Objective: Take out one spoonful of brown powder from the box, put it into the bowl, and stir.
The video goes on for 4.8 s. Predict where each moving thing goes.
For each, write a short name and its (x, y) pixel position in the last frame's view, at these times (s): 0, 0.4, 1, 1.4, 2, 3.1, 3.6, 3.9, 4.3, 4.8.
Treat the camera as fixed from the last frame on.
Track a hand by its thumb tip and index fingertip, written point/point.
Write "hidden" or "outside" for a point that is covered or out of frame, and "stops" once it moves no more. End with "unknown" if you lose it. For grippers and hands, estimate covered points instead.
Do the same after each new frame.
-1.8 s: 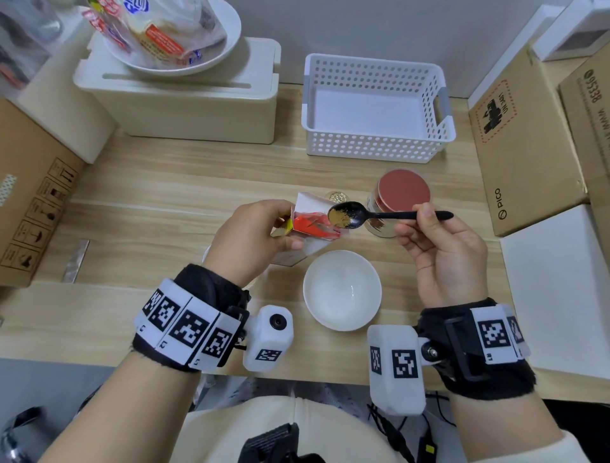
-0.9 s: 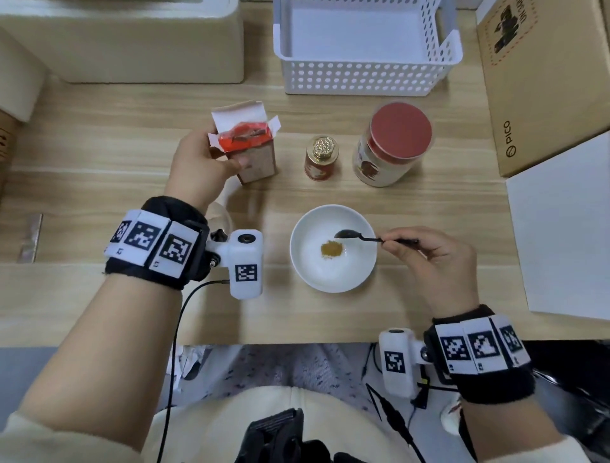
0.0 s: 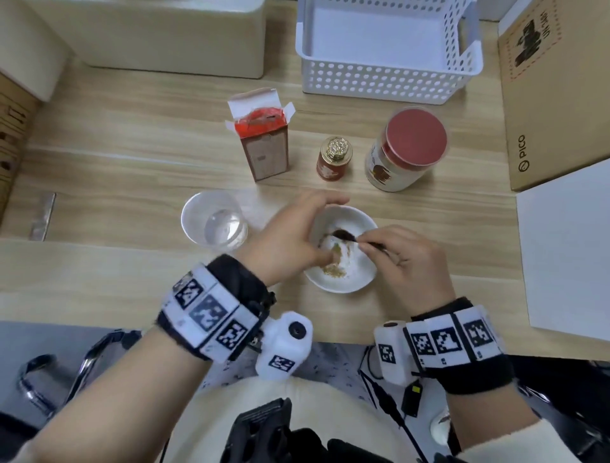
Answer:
black spoon: (363, 242) (376, 247) (365, 251) (335, 246) (347, 249) (372, 242) (344, 241) (345, 247) (360, 232) (355, 254)
left hand: (336, 254)/(347, 197) (334, 297)/(319, 197) (335, 295)/(323, 207) (334, 296)/(324, 212) (332, 293)/(327, 209) (327, 293)/(325, 210) (326, 294)/(327, 210) (320, 290)/(323, 207) stops
right hand: (365, 242)/(358, 240) (372, 244)/(364, 245) (369, 246)/(357, 246) (337, 257)/(327, 257) (342, 246)/(337, 250) (363, 238)/(358, 241) (339, 244)/(333, 243) (340, 247)/(334, 248) (358, 240)/(351, 241) (350, 251)/(345, 250)

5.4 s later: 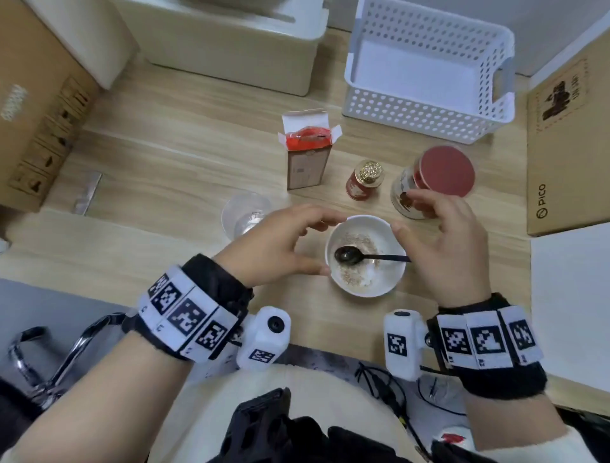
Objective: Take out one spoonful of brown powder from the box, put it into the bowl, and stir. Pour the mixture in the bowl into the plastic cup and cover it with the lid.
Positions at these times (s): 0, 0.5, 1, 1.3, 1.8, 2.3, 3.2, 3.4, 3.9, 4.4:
black spoon: (373, 257) (373, 257) (373, 257) (373, 257) (373, 257) (373, 257) (395, 198) (435, 180) (407, 176) (413, 186)
white bowl: (366, 256) (366, 256) (366, 256) (366, 256) (366, 256) (364, 256) (353, 170) (370, 137) (375, 127) (368, 154)
clear plastic cup: (249, 217) (239, 230) (207, 228) (192, 234) (274, 237) (292, 241) (334, 268) stops
clear round plastic lid: (246, 213) (237, 216) (257, 172) (250, 211) (251, 217) stops
left hand: (334, 275)/(350, 214) (260, 257)/(240, 200) (234, 257)/(206, 206) (218, 264)/(191, 212) (282, 275)/(276, 212) (302, 276)/(298, 220) (332, 194)/(359, 156) (331, 152)/(361, 109) (348, 151)/(370, 103) (318, 180)/(363, 124)
right hand: (391, 222)/(405, 192) (241, 250)/(222, 193) (234, 183)/(258, 160) (265, 200)/(271, 201) (415, 210)/(423, 199) (393, 278)/(382, 269) (382, 207)/(414, 155) (441, 164)/(467, 132) (426, 153)/(415, 138) (437, 188)/(437, 169)

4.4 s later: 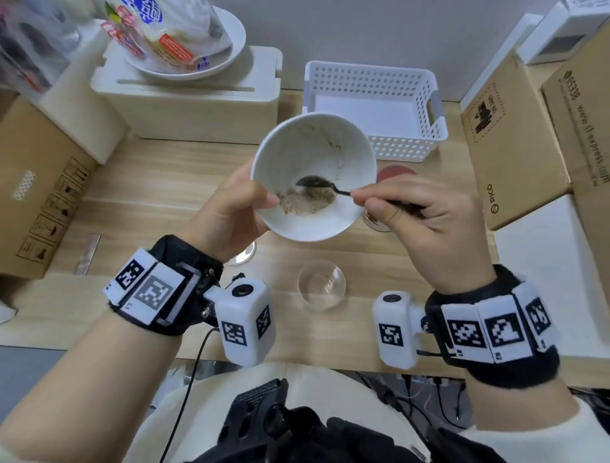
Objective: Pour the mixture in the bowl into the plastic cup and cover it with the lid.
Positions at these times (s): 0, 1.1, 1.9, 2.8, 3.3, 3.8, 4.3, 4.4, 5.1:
black spoon: (343, 192) (348, 268) (342, 290) (352, 280) (355, 288) (361, 287) (342, 298) (342, 299) (340, 282)
white bowl: (314, 177) (330, 251) (330, 258) (329, 250) (329, 257) (330, 256) (324, 246) stops
left hand: (276, 201)/(307, 156) (296, 298)/(327, 230) (293, 306)/(330, 239) (301, 299)/(326, 225) (300, 310)/(328, 236) (298, 311)/(331, 237) (287, 302)/(324, 228) (287, 304)/(323, 228) (297, 304)/(325, 225)
right hand: (366, 192)/(362, 178) (363, 279)/(356, 270) (360, 301)/(350, 292) (370, 285)/(363, 277) (372, 303)/(365, 294) (379, 300)/(371, 295) (357, 302)/(349, 297) (361, 303)/(352, 299) (358, 288)/(349, 284)

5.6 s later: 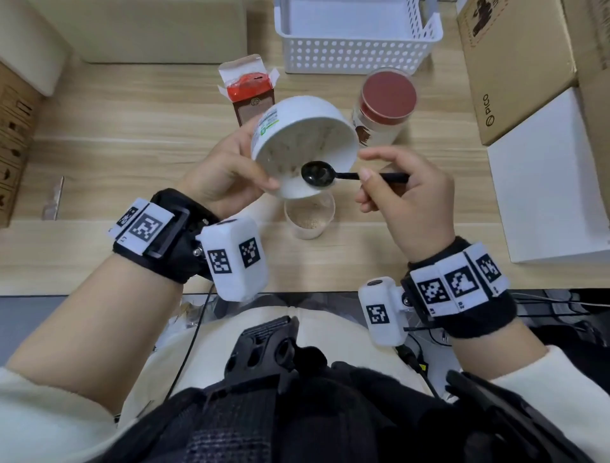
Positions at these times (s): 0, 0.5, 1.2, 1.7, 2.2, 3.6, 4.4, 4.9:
black spoon: (353, 176) (370, 134) (389, 171) (399, 158) stops
white bowl: (305, 147) (353, 126) (378, 171) (373, 160) stops
clear plastic cup: (310, 216) (310, 216) (310, 216) (310, 216) (310, 216) (307, 191) (305, 187) (302, 185)
clear round plastic lid: (211, 174) (211, 174) (211, 174) (226, 175) (292, 96) (297, 152) (292, 146) (286, 146)
left hand: (278, 196)/(302, 129) (327, 134)/(344, 139) (241, 198)/(206, 152) (238, 190)/(209, 159) (280, 94)/(318, 126) (318, 212)/(321, 151) (309, 204)/(311, 144) (307, 206)/(307, 148)
right hand: (363, 167)/(359, 151) (372, 159)/(361, 153) (398, 201)/(391, 200) (416, 196)/(420, 189) (292, 164)/(295, 64) (290, 173)/(293, 134) (290, 157)/(295, 119) (277, 160)/(291, 131)

